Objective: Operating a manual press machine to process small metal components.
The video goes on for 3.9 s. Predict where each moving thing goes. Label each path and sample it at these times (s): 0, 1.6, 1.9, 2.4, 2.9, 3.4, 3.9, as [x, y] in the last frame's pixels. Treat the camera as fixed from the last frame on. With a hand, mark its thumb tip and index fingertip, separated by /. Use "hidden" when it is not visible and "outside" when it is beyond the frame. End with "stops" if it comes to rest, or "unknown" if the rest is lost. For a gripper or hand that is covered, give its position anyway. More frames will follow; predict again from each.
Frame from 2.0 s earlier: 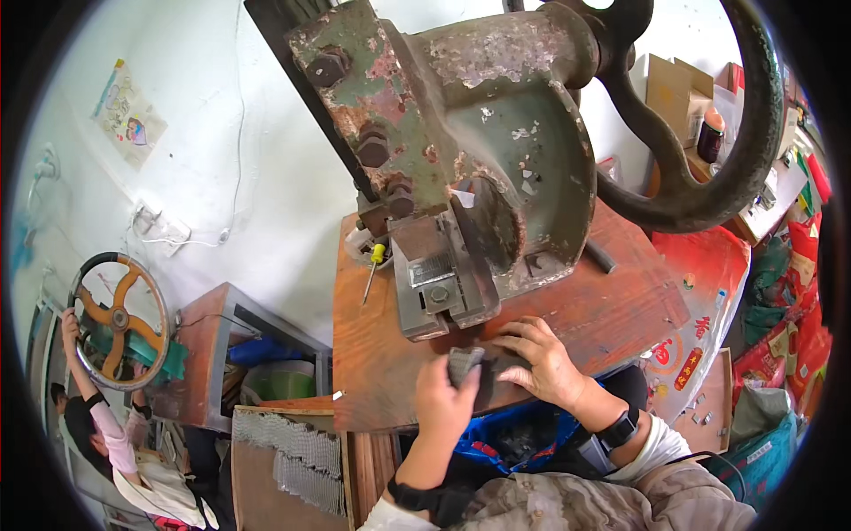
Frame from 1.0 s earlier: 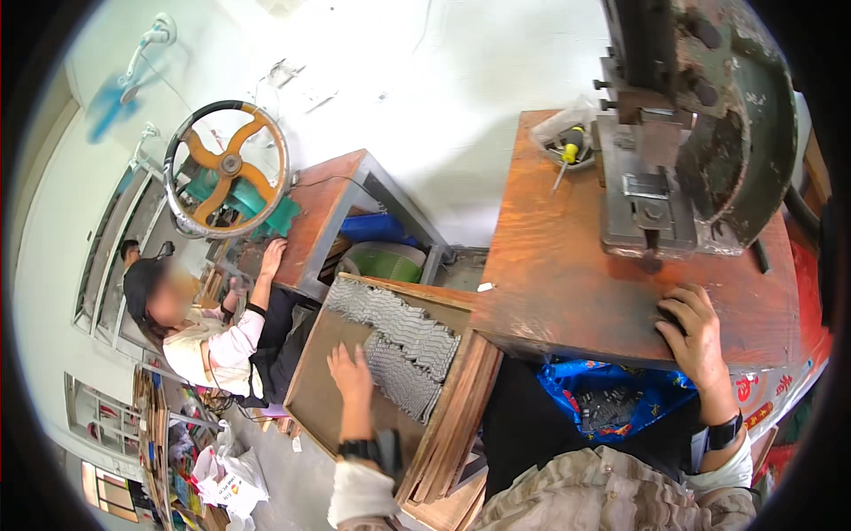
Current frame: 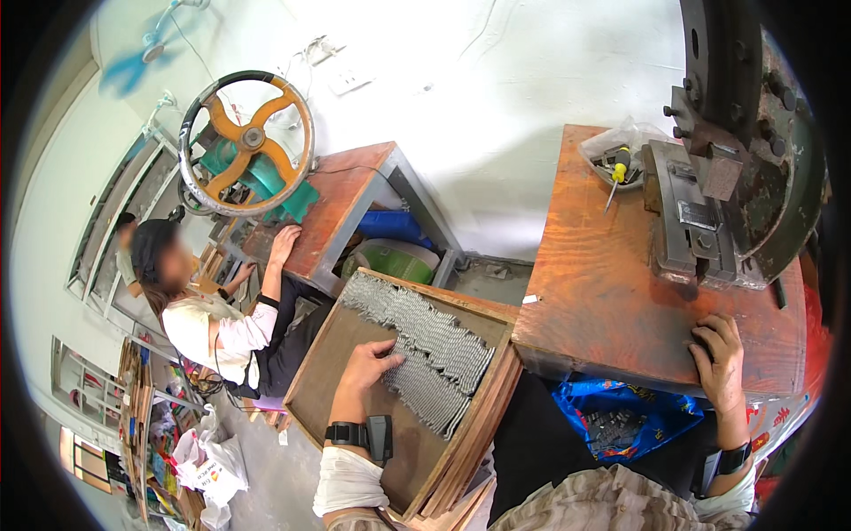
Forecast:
stack of wavy metal pieces: [398, 365] [609, 233] [676, 207] [667, 218] [684, 210] stops
left hand: [401, 359]/[397, 345] [601, 255]/[593, 229] [688, 212]/[666, 193] [648, 207]/[656, 183] [659, 205]/[667, 181] stops

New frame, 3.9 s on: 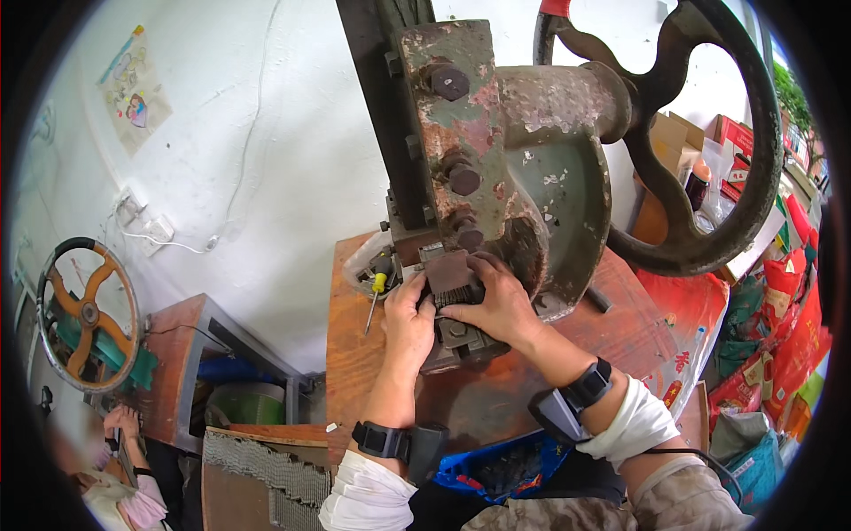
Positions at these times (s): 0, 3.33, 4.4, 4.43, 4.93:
stack of wavy metal pieces: [455, 295] [385, 379] [469, 405] [469, 404] [467, 398]
left hand: [430, 298]/[428, 270] [407, 392]/[381, 369] [470, 423]/[444, 381] [471, 422]/[445, 382] [480, 406]/[451, 386]
right hand: [447, 317]/[469, 257] [691, 337]/[691, 308] [485, 435]/[477, 373] [487, 434]/[480, 371] [510, 417]/[511, 379]

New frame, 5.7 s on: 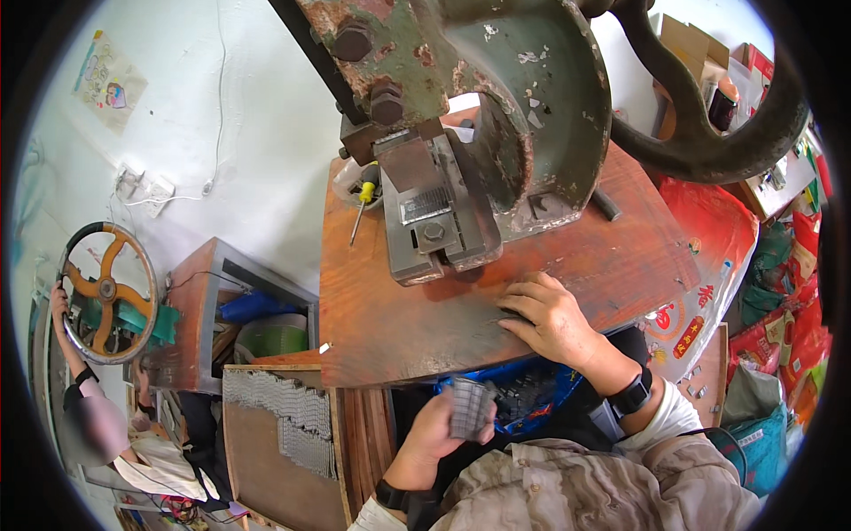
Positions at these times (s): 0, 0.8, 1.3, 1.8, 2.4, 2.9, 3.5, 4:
stack of wavy metal pieces: hidden [303, 436] [286, 433] [314, 348] [416, 205] [430, 208] [438, 196] [442, 201]
left hand: [457, 383]/[493, 390] [300, 439]/[290, 429] [294, 442]/[277, 427] [320, 361]/[308, 340] [427, 192]/[421, 179] [399, 196]/[398, 177] [411, 206]/[409, 177] [417, 210]/[419, 180]
right hand: [508, 326]/[506, 302] [522, 316]/[517, 299] [523, 316]/[518, 299] [510, 324]/[507, 306] [505, 330]/[501, 311] [448, 218]/[450, 183] [429, 220]/[448, 160] [451, 220]/[455, 161]

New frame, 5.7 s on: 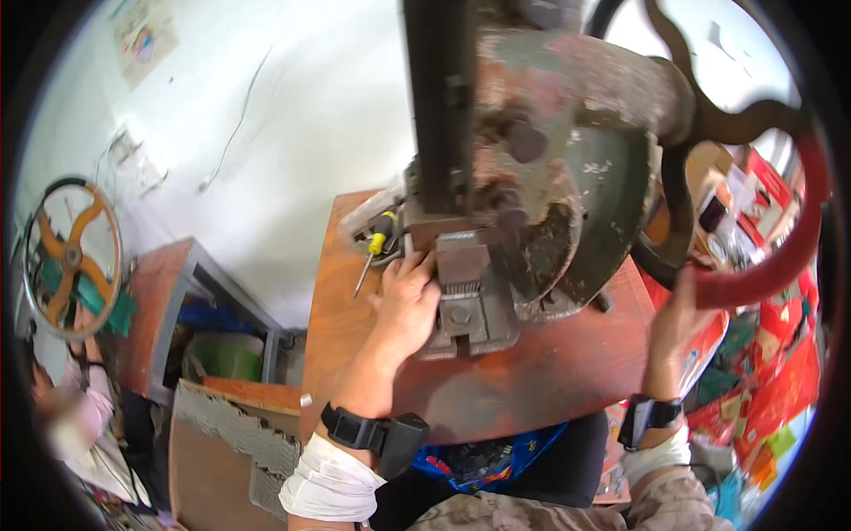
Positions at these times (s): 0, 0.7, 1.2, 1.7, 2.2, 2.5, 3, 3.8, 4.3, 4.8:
stack of wavy metal pieces: [460, 285] [426, 261] [415, 397] [440, 394] [401, 407] [449, 460] hidden hidden hidden hidden
stack of wavy metal pieces: hidden hidden hidden hidden hidden hidden [274, 484] [263, 481] [304, 440] [452, 390]
left hand: [434, 289]/[439, 254] [446, 273]/[418, 254] [421, 411]/[401, 384] [442, 418]/[411, 372] [380, 394]/[411, 390] [433, 439]/[463, 445] [261, 476]/[246, 468] [269, 489]/[248, 472] [315, 457]/[294, 427] [450, 413]/[441, 370]

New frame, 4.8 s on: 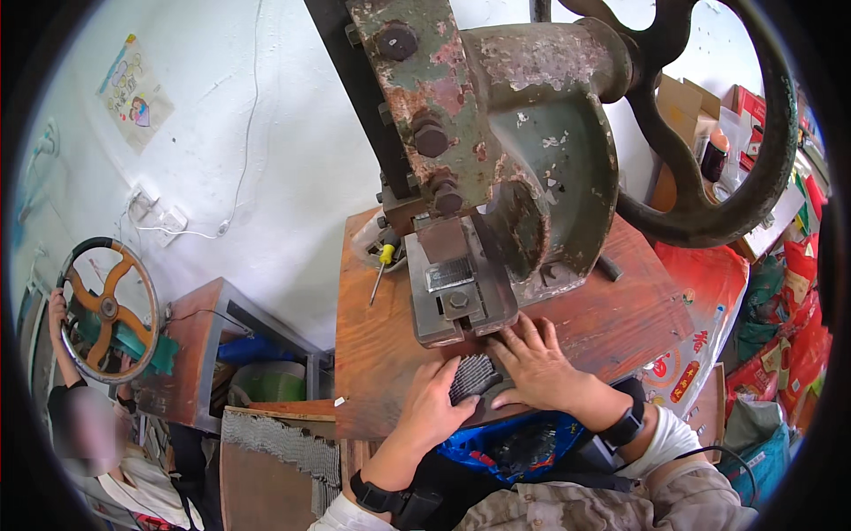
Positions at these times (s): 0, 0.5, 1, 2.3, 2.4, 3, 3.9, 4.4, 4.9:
stack of wavy metal pieces: [472, 377] [465, 383] [427, 274] [450, 269] [453, 268] [457, 277] [468, 277] [455, 267] [407, 316]
dark press handwheel with red grip: [658, 66] [658, 66] [658, 66] [658, 66] [658, 66] [661, 69] [668, 64] [665, 63] [666, 121]
left hand: [472, 399]/[459, 359] [465, 401]/[449, 368] [443, 278]/[418, 265] [429, 272]/[430, 246] [428, 270]/[430, 244] [434, 273]/[431, 251] [440, 275]/[437, 254] [470, 268]/[434, 256] [417, 329]/[393, 311]
right hand: [492, 405]/[493, 339] [496, 387]/[493, 332] [502, 383]/[497, 349] [450, 288]/[473, 227] [455, 290]/[477, 228] unknown

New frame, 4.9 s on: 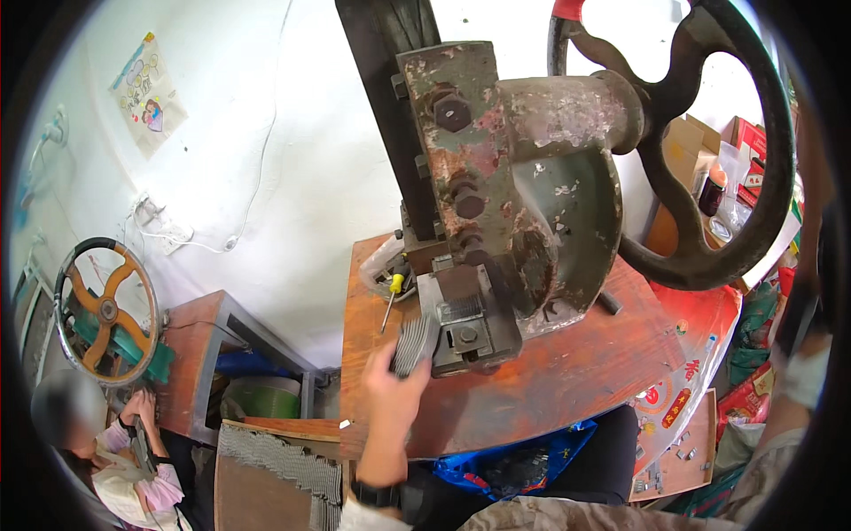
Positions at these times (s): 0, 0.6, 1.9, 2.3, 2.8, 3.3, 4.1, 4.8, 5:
stack of wavy metal pieces: [415, 345] [463, 413] [511, 470] hidden hidden hidden hidden hidden hidden
stack of wavy metal pieces: hidden hidden hidden [337, 516] [338, 517] [318, 512] [434, 301] [451, 309] [458, 305]
dark press handwheel with red grip: [669, 165] [652, 248] stops
left hand: [424, 359]/[401, 340] [468, 434]/[433, 393] [496, 475]/[482, 461] [326, 519]/[304, 509] [341, 527]/[319, 509] [326, 523]/[303, 509] [444, 320]/[420, 307] [427, 302]/[431, 292] [432, 305]/[431, 281]

